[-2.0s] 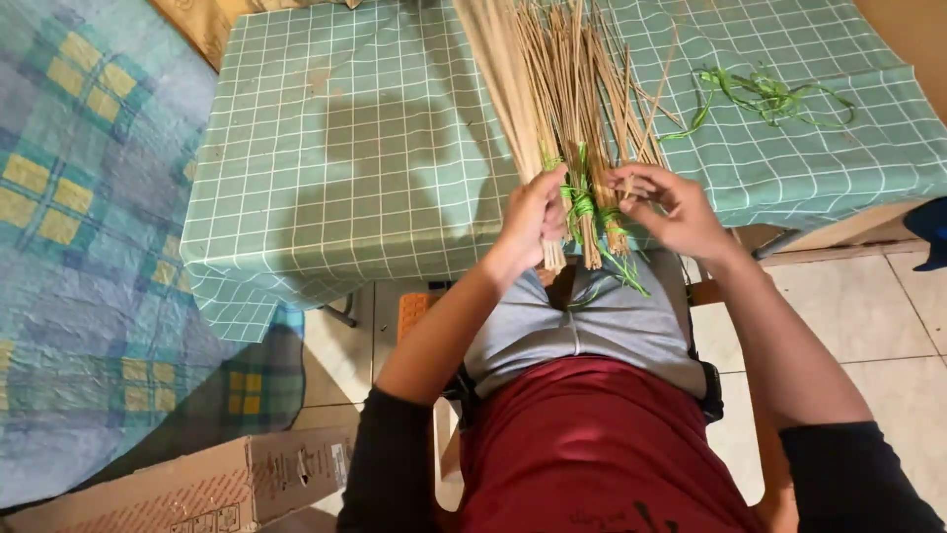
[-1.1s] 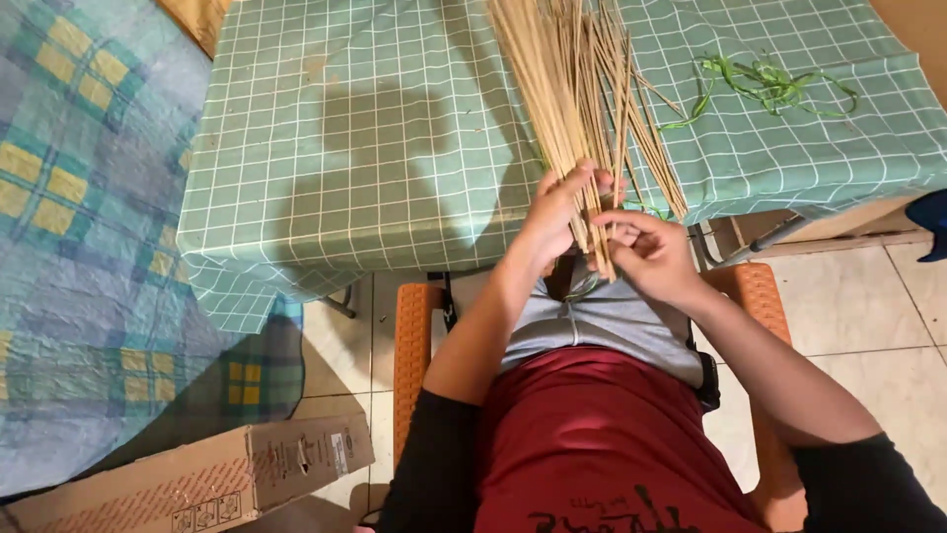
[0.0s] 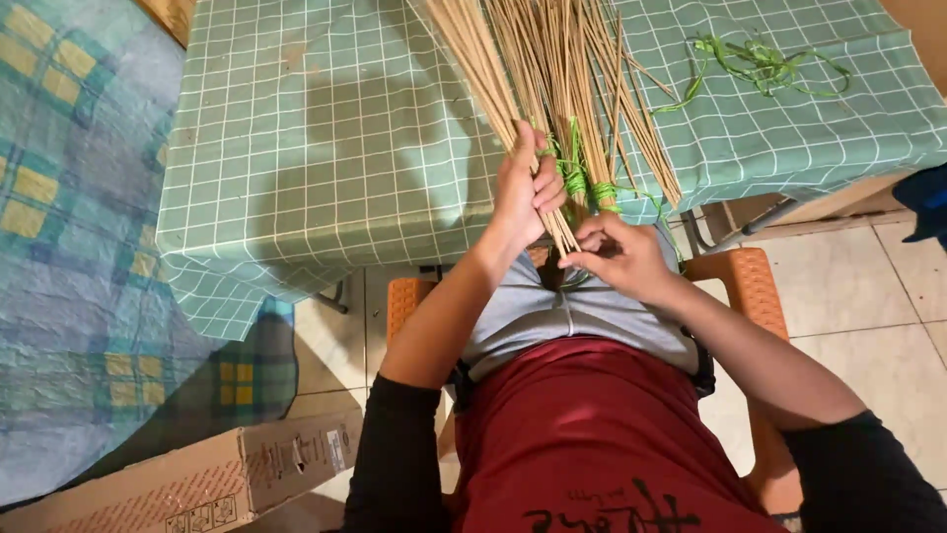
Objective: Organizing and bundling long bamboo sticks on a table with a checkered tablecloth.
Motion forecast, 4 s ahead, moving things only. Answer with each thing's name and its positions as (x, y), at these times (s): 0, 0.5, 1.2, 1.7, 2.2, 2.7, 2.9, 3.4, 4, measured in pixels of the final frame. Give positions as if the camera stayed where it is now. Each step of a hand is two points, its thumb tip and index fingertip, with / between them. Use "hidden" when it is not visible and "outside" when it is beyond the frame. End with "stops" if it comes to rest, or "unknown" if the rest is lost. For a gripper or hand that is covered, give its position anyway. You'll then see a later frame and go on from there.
untied bundle of bamboo sticks: (493, 92) (541, 97) (498, 89) (502, 94) (514, 107) (508, 111) (483, 107) (509, 110) (514, 109)
small bunch of loose bamboo sticks: (645, 136) (645, 136) (651, 89) (678, 71) (532, 138) hidden hidden hidden hidden
left hand: (514, 126)/(546, 144) (567, 144)/(570, 186) (534, 142)/(534, 173) (541, 151)/(539, 175) (573, 153)/(570, 176) (556, 155)/(559, 191) (523, 130)/(534, 174) (562, 155)/(539, 197) (558, 161)/(571, 209)
right hand: (564, 260)/(579, 234) (570, 257)/(589, 237) (675, 171)/(681, 165) (688, 165)/(682, 177) (576, 266)/(579, 273) (557, 274)/(558, 279) (558, 271)/(558, 273) (556, 266)/(568, 240) (566, 261)/(586, 228)

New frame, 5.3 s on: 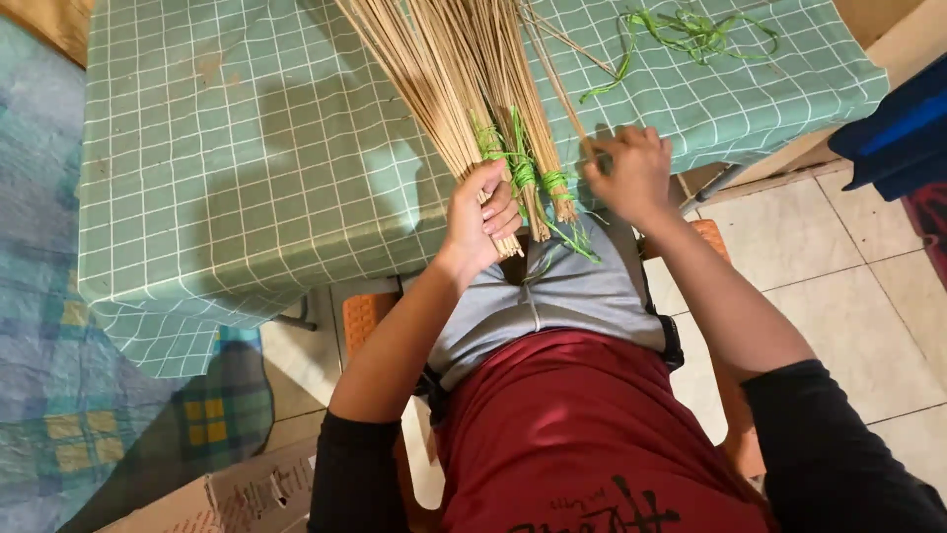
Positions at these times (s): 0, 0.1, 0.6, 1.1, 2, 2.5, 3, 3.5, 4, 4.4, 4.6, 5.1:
untied bundle of bamboo sticks: (435, 104) (437, 101) (422, 99) (429, 102) (441, 110) (451, 109) (429, 104) (422, 102) (424, 100) (437, 107) (399, 115) (421, 105)
single thin bamboo stick: (556, 86) (561, 83) (569, 70) (619, 102) hidden hidden hidden hidden hidden hidden hidden hidden
single thin bamboo stick: hidden hidden hidden hidden hidden hidden (533, 87) (557, 80) (583, 49) (411, 121) hidden hidden
left hand: (500, 159)/(488, 190) (498, 157)/(485, 189) (494, 155)/(481, 184) (483, 152)/(490, 184) (492, 149)/(476, 197) (504, 155)/(489, 203) (495, 151)/(481, 194) (489, 153)/(475, 193) (489, 146)/(487, 188) (499, 153)/(501, 183) (472, 141)/(478, 179) (496, 152)/(494, 203)
right hand: (589, 163)/(596, 149) (591, 158)/(601, 148) (632, 136)/(636, 135) (577, 224)/(579, 224) (509, 298)/(504, 275) (596, 147)/(604, 146) (551, 153)/(570, 129) (601, 138)/(606, 139) (609, 132)/(607, 140) (512, 270)/(514, 265) (504, 271)/(503, 249) (514, 254)/(528, 236)

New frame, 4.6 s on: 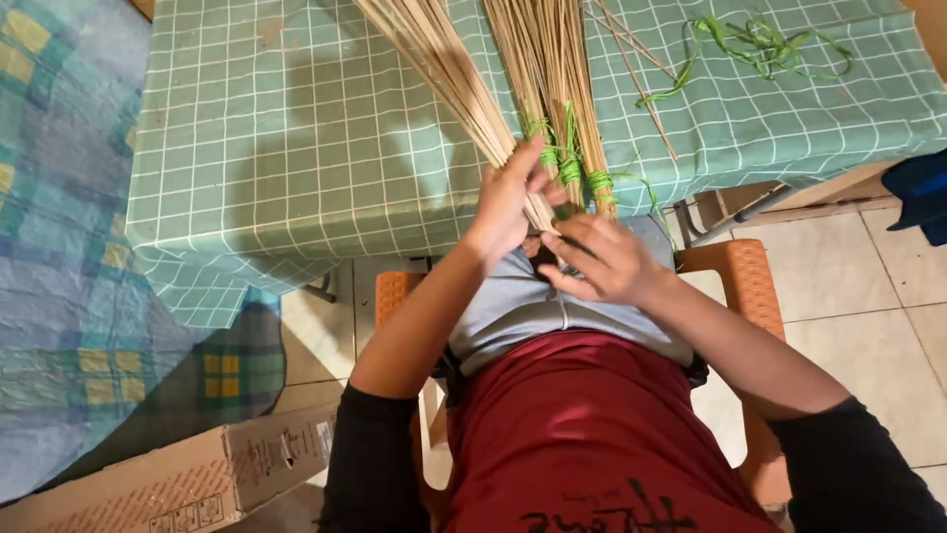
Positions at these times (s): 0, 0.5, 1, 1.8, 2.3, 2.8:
untied bundle of bamboo sticks: (462, 95) (485, 87) stops
single thin bamboo stick: hidden hidden hidden (635, 83) (632, 78) (603, 88)
left hand: (530, 129)/(530, 169) (554, 143)/(543, 194) (540, 141)/(533, 181) (535, 140)/(525, 178) (532, 138)/(527, 174) (542, 145)/(528, 179)
right hand: (544, 264)/(547, 241) (554, 249)/(571, 233) (603, 176)/(602, 167) (633, 168)/(622, 151) (623, 193)/(616, 182) (610, 197)/(617, 150)

